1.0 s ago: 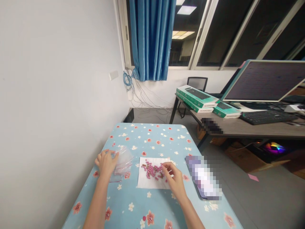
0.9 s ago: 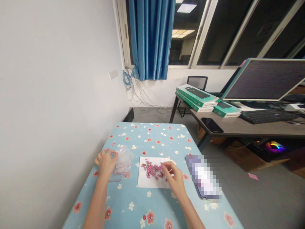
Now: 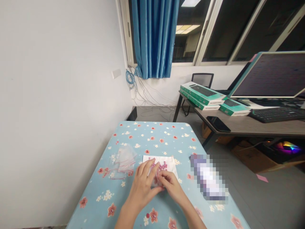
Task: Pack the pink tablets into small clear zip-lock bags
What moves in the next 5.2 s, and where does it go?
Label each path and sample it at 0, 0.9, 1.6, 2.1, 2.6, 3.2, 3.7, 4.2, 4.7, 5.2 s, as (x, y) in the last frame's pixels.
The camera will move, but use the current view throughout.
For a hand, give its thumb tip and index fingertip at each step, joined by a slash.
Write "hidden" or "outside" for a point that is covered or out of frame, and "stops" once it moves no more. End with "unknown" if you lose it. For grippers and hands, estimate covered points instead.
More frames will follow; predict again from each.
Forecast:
small clear zip-lock bag: (156, 175) (147, 165) (150, 168) stops
left hand: (161, 184)/(159, 164) (152, 167)/(146, 152) (155, 170)/(150, 156) (154, 170)/(150, 156) (154, 170)/(149, 157) (155, 170)/(151, 157) stops
right hand: (157, 174)/(157, 182) (167, 162)/(167, 164) (164, 159)/(164, 161) (169, 161)/(166, 159) (166, 165)/(165, 164) (167, 162)/(166, 163) (166, 162)/(164, 159) (168, 166)/(166, 166) (162, 163)/(161, 164) (169, 163)/(167, 162)

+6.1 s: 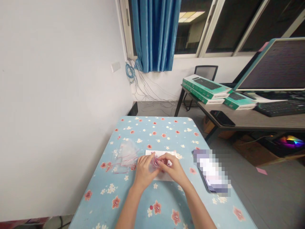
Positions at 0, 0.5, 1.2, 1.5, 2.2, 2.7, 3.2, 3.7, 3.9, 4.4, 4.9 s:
small clear zip-lock bag: (155, 163) (154, 163) (156, 164) (155, 163) (155, 163) (155, 163) (155, 162) (156, 164) (154, 162) (148, 159) (148, 160)
left hand: (158, 167)/(155, 153) (159, 167)/(154, 153) (159, 168)/(156, 153) (159, 168)/(155, 154) (159, 167)/(155, 153) (159, 167)/(155, 153) (159, 168)/(155, 153) (160, 168)/(155, 153) (159, 167)/(151, 155) (150, 158)/(147, 156) (143, 151)/(147, 152)
right hand: (158, 161)/(157, 161) (170, 160)/(167, 159) (160, 160)/(159, 161) (167, 156)/(166, 157) (169, 160)/(165, 160) (169, 160)/(168, 162) (169, 159)/(168, 161) (161, 159)/(158, 159) (168, 157)/(165, 156) (169, 162)/(166, 162) (170, 162)/(168, 164)

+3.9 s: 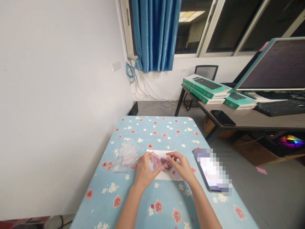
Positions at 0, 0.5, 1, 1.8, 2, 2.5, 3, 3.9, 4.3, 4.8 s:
small clear zip-lock bag: (154, 162) (149, 159) (148, 159) (157, 165) (158, 168) (153, 164) (153, 164) (158, 168) (158, 167) (149, 161)
left hand: (160, 166)/(152, 154) (151, 157)/(148, 156) (144, 151)/(148, 151) (152, 154)/(161, 158) (154, 157)/(164, 160) (150, 154)/(158, 155) (149, 153)/(157, 154) (153, 155)/(163, 161) (153, 155)/(163, 161) (142, 151)/(150, 152)
right hand: (169, 157)/(166, 155) (170, 161)/(167, 162) (170, 162)/(169, 163) (169, 155)/(169, 157) (164, 156)/(165, 159) (173, 164)/(173, 165) (175, 173)/(173, 174) (168, 156)/(167, 157) (168, 157)/(164, 157) (176, 173)/(174, 173)

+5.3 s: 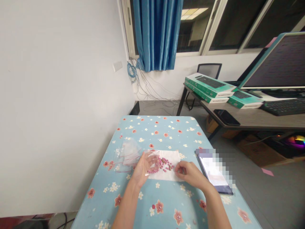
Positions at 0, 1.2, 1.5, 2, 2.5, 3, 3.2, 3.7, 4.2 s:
small clear zip-lock bag: (152, 162) (156, 164) (158, 165) (161, 169) stops
left hand: (146, 151)/(153, 153) (150, 153)/(158, 155) (154, 155)/(157, 155) (157, 158)/(158, 160) (160, 160)/(159, 160) (159, 162)/(159, 163) (157, 161)/(158, 163) (161, 164)/(160, 165) (160, 163)/(161, 165)
right hand: (179, 173)/(176, 173) (165, 154)/(162, 153) (165, 156)/(165, 163) (164, 158)/(166, 164) (161, 159)/(161, 165) (160, 162)/(159, 166) (163, 160)/(163, 167) stops

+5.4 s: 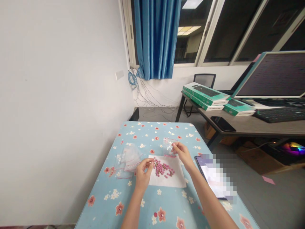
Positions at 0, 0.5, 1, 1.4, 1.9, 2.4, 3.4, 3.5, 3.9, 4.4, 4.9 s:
small clear zip-lock bag: hidden hidden hidden (129, 162) (129, 162) (150, 160) (147, 166) (146, 166) (147, 167) stops
pink tablet: hidden hidden hidden hidden hidden hidden (167, 195) (167, 195) (167, 190) (167, 185) (168, 180)
left hand: (153, 162)/(154, 161) (156, 163)/(157, 163) (153, 163)/(155, 162) (122, 163)/(120, 158) (122, 163)/(124, 161) (152, 167)/(150, 156) (139, 156)/(152, 156) (137, 155)/(151, 157) (137, 154)/(149, 156) (135, 157)/(155, 160) (135, 157)/(155, 157)
right hand: (173, 144)/(172, 148) (173, 141)/(173, 141) (156, 150)/(155, 149) (133, 162)/(133, 156) (132, 160)/(130, 159) (157, 156)/(155, 156) (167, 162)/(167, 163) (166, 171)/(168, 173) (166, 221)/(165, 225) (176, 200)/(170, 204) (171, 182)/(169, 185)

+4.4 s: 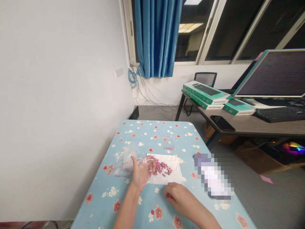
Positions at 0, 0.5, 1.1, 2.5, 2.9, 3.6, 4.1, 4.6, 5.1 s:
small clear zip-lock bag: (145, 167) (145, 168) (149, 170) (148, 168) (148, 168) (149, 168) (152, 170) (148, 167) (148, 168)
left hand: (133, 155)/(153, 158) (134, 155)/(153, 156) (141, 152)/(158, 158) (143, 153)/(154, 157) (143, 152)/(155, 157) (143, 152)/(156, 158) (145, 156)/(157, 161) (141, 153)/(156, 159) (140, 153)/(155, 159)
right hand: (173, 198)/(168, 202) (169, 181)/(167, 184) (162, 157)/(161, 160) (163, 164)/(163, 164) (165, 164)/(163, 166) (163, 161)/(164, 165) (153, 158)/(154, 163) (168, 162)/(164, 160) (165, 165)/(164, 166)

